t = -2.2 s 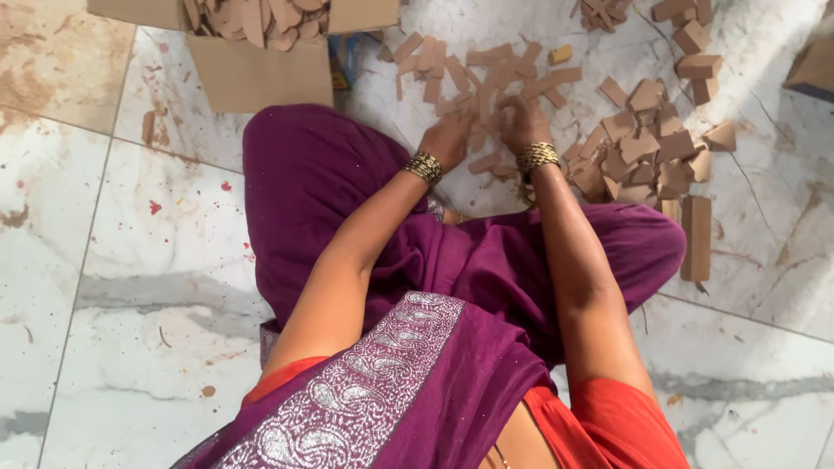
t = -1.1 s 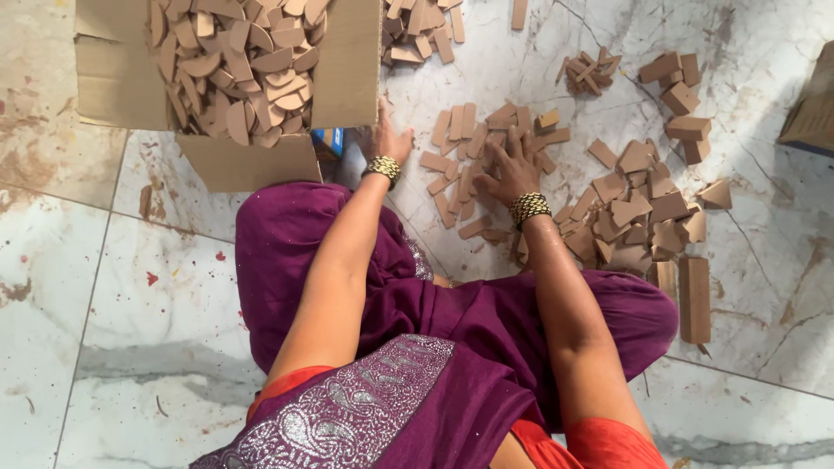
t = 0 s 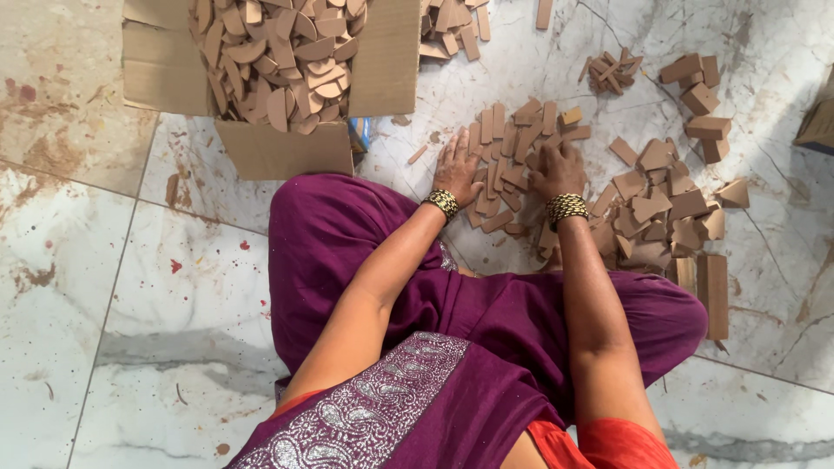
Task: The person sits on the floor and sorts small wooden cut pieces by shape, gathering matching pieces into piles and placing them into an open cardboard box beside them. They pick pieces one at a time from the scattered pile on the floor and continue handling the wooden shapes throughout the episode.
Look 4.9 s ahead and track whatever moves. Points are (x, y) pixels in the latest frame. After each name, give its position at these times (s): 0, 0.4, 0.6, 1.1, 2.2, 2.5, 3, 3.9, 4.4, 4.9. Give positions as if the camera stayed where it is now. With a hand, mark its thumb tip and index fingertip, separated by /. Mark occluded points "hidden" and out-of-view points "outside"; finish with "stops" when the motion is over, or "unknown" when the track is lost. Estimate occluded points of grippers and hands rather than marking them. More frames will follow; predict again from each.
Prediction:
left hand: (484, 184)/(483, 141) (467, 165)/(478, 148) (459, 154)/(473, 141) (469, 163)/(470, 148) (450, 154)/(444, 134) (439, 160)/(439, 140) (475, 187)/(453, 149) (489, 249)/(506, 192) (484, 221)/(495, 206) (469, 194)/(461, 163)
right hand: (532, 175)/(542, 146) (527, 175)/(531, 152) (528, 166)/(533, 151) (511, 166)/(516, 160) (522, 171)/(530, 170) (513, 191)/(528, 185) (541, 212)/(564, 207) (524, 204)/(529, 189) (502, 239)/(514, 194) (504, 198)/(518, 168)

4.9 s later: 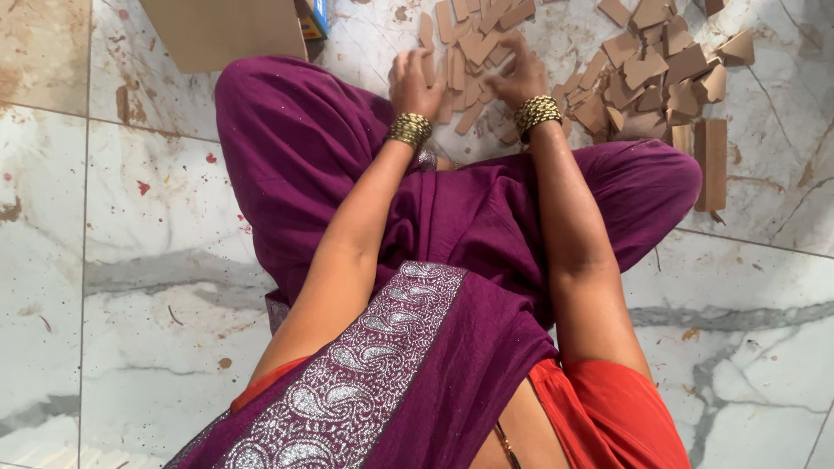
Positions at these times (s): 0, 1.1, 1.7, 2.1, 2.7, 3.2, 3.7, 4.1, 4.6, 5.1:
left hand: (446, 82)/(434, 46) (469, 36)/outside (443, 81)/(442, 55) (428, 54)/(406, 43) (428, 52)/(424, 56) (431, 42)/(423, 42) (442, 54)/(446, 27) (419, 32)/(419, 23) (439, 52)/(424, 22) (443, 39)/(420, 22)
right hand: (485, 86)/(498, 49) (498, 37)/(504, 24) (485, 78)/(498, 76) (561, 23)/(563, 21) (559, 21)/(555, 44) (470, 62)/(498, 63) (466, 66)/(472, 38) (497, 55)/(505, 54) (459, 83)/(466, 56) (459, 78)/(467, 46)

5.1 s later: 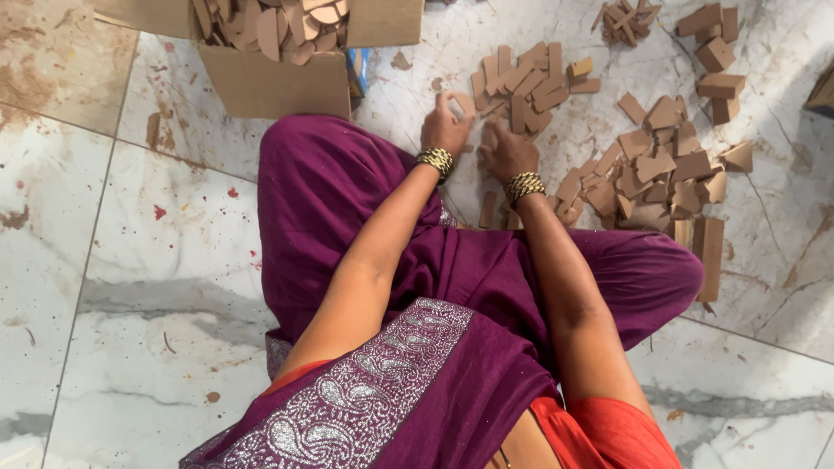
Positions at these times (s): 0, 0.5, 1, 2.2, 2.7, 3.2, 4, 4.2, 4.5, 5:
flat rectangular wooden piece: (487, 210) (487, 210) (487, 210) (487, 210) (487, 210) (487, 210) (482, 204) (479, 170) stops
left hand: (472, 109)/(452, 90) (471, 104)/(449, 97) (485, 126)/(456, 101) (463, 141)/(463, 120) (463, 151)/(468, 125) (459, 151)/(463, 145) (471, 137)/(475, 130) (462, 129)/(472, 124) (477, 161)/(480, 151) (475, 148)/(471, 139)
right hand: (481, 144)/(493, 116) (510, 135)/(529, 116) (503, 140)/(516, 117) (499, 142)/(509, 141) (490, 147)/(501, 139) (499, 215)/(517, 208) (482, 214)/(491, 214) (492, 165)/(500, 165) (505, 154)/(516, 144) (495, 157)/(510, 148)

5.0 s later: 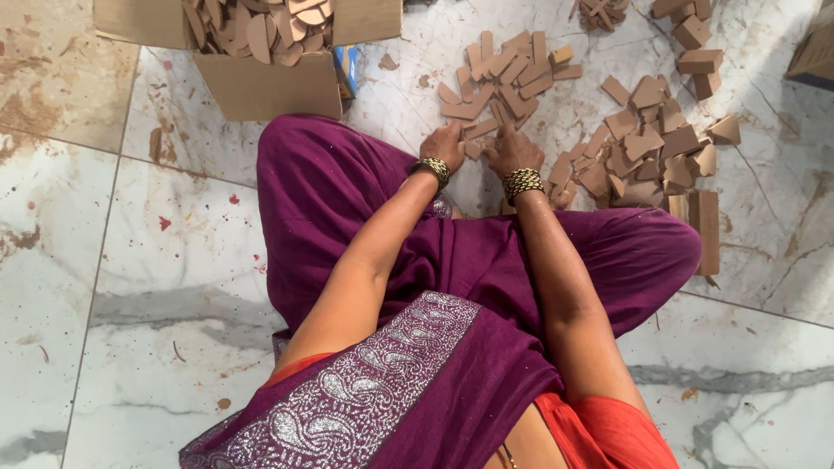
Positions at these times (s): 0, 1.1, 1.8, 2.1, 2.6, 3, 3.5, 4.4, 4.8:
handful of small wooden pieces: hidden hidden (439, 123) (434, 122) (430, 120) (428, 121) (439, 125) (446, 128) (391, 55)
left hand: (467, 141)/(462, 134) (452, 104)/(450, 95) (444, 107)/(447, 102) (439, 101)/(436, 97) (435, 98)/(432, 95) (435, 99)/(431, 96) (448, 98)/(446, 104) (462, 110)/(462, 111) (402, 29)/(416, 51)
right hand: (487, 149)/(501, 140) (520, 113)/(524, 103) (528, 109)/(529, 99) (504, 129)/(506, 114) (474, 122)/(472, 114) (528, 101)/(530, 94) (506, 133)/(512, 124) (488, 125)/(495, 119) (486, 133)/(492, 122)

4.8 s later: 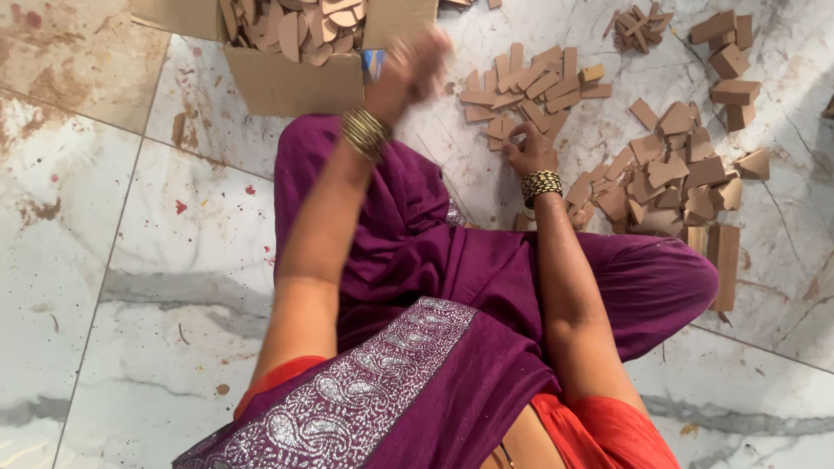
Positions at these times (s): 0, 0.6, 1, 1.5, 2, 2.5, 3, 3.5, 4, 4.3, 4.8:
left hand: (433, 38)/(445, 60) outside (491, 96)/(474, 66) (464, 90)/(465, 92) (465, 93)/(468, 99) (470, 95)/(472, 99) (456, 90)/(462, 97) (469, 97)/(479, 102) (460, 92)/(475, 100) (456, 93)/(470, 102) (451, 92)/(451, 93)
right hand: (506, 145)/(514, 134) (506, 142)/(514, 135) (519, 131)/(552, 94) (522, 99)/(524, 76) (564, 88)/(572, 89) (529, 114)/(538, 107) (537, 100)/(545, 98) (512, 105)/(523, 98) (504, 116)/(517, 97) (512, 118)/(520, 115) (522, 121)/(525, 115)

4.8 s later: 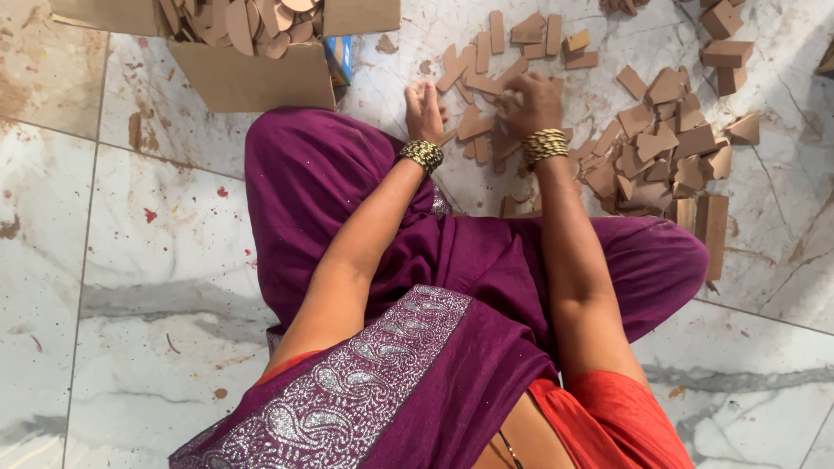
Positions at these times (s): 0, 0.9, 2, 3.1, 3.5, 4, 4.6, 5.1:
small yellow wooden block: (576, 40) (576, 40) (576, 40) (549, 60) stops
left hand: (428, 70)/(427, 70) (434, 71)/(433, 67) (472, 101)/(473, 76) (494, 46)/(490, 44) (466, 78)/(475, 71) (472, 120)/(464, 99) (463, 69)/(448, 73) (436, 59)/(438, 72)
right hand: (505, 96)/(508, 89) (480, 73)/(482, 58) (588, 61)/(590, 43) (536, 78)/(543, 55) (503, 107)/(506, 94) (495, 116)/(495, 101) (490, 105)/(487, 97) (491, 102)/(497, 88)

